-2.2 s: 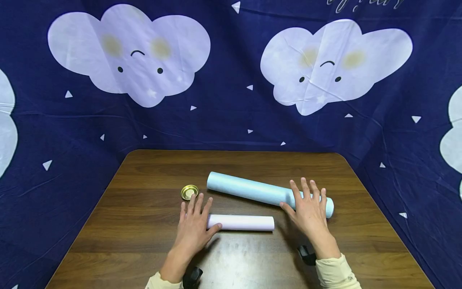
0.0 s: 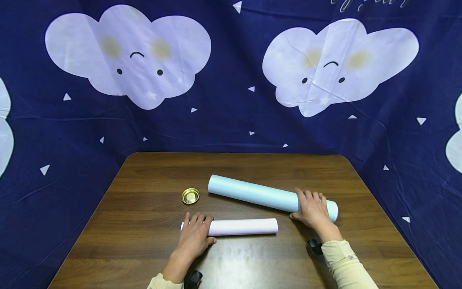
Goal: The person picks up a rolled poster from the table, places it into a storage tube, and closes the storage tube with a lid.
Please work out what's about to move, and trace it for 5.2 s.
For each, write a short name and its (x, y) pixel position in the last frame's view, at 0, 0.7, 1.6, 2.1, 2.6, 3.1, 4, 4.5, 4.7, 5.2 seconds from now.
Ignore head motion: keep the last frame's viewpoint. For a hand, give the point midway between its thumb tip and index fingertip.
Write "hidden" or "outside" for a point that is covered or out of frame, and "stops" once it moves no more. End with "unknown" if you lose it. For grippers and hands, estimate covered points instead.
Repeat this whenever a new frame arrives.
white rolled poster: (229, 227) (229, 228) (229, 228) (228, 227) (226, 225) (223, 223) (214, 218) (206, 216) (203, 214) (196, 211)
light blue storage tube: (271, 197) (271, 197) (271, 197) (272, 197) (272, 197) (273, 193) (283, 188) (286, 185) (288, 184) (293, 181)
left hand: (214, 230) (214, 231) (212, 231) (211, 231) (209, 228) (206, 227) (196, 221) (187, 219) (185, 217) (178, 214)
right hand: (295, 202) (297, 204) (297, 205) (297, 205) (297, 205) (299, 200) (309, 195) (313, 192) (315, 191) (321, 188)

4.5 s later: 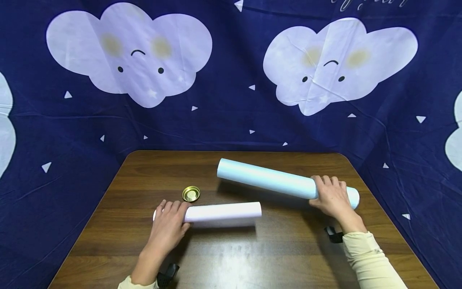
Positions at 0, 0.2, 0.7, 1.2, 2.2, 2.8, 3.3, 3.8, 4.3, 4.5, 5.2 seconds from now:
white rolled poster: (207, 214) (204, 212) (197, 208) (184, 204) (169, 197) (165, 192) (163, 189) (164, 189) (167, 189) (167, 189) (172, 189)
light blue storage tube: (287, 183) (289, 182) (294, 179) (300, 177) (309, 178) (313, 179) (313, 181) (315, 183) (313, 186) (312, 186) (308, 186)
left hand: (188, 216) (186, 215) (179, 212) (166, 209) (151, 202) (147, 196) (146, 194) (147, 193) (148, 193) (149, 193) (153, 192)
right hand: (314, 190) (316, 189) (322, 186) (329, 185) (338, 184) (343, 185) (343, 185) (343, 188) (342, 189) stops

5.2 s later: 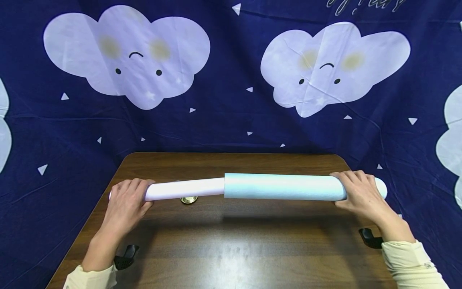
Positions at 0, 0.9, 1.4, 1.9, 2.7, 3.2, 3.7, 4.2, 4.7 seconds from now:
white rolled poster: (170, 190) (179, 190) (185, 190) (194, 190) (212, 189) (221, 189) (227, 190) stops
light blue storage tube: (305, 187) (303, 189) (300, 188) (298, 189) (293, 188) stops
left hand: (152, 194) (159, 193) (164, 192) (173, 191) (192, 190) (199, 190) (205, 191) stops
right hand: (335, 189) (332, 190) (330, 189) (328, 189) (324, 188) stops

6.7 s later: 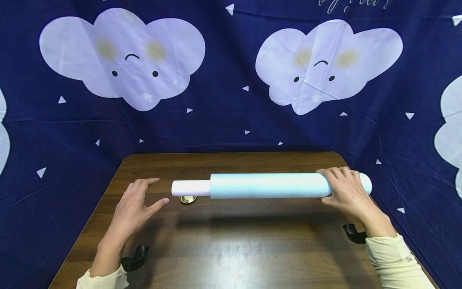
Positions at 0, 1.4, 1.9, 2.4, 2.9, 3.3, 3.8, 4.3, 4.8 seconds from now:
white rolled poster: (231, 187) (228, 188) (231, 189) (238, 187) (249, 187) (258, 187) hidden hidden hidden
left hand: (163, 191) (173, 188) (176, 188) (183, 187) (193, 187) (202, 187) (208, 188) stops

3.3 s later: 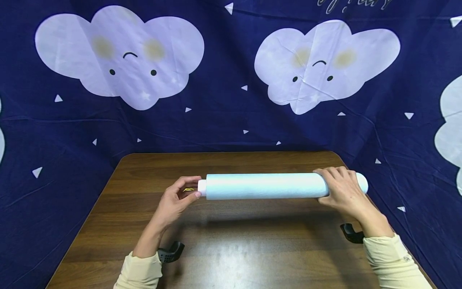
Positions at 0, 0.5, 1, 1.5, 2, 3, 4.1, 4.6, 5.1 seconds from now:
left hand: (201, 187) (207, 187) (210, 188) (207, 186) (194, 184) (187, 188) (189, 192) stops

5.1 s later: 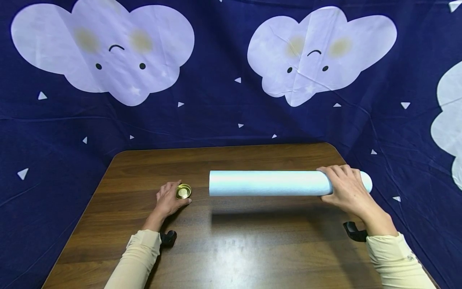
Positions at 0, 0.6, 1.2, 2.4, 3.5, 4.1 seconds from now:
round gold metal lid: (183, 191) (184, 192) (183, 192) (176, 189) (185, 179) (195, 178)
left hand: (185, 190) (185, 191) (184, 193) (180, 187) (188, 179) (198, 179)

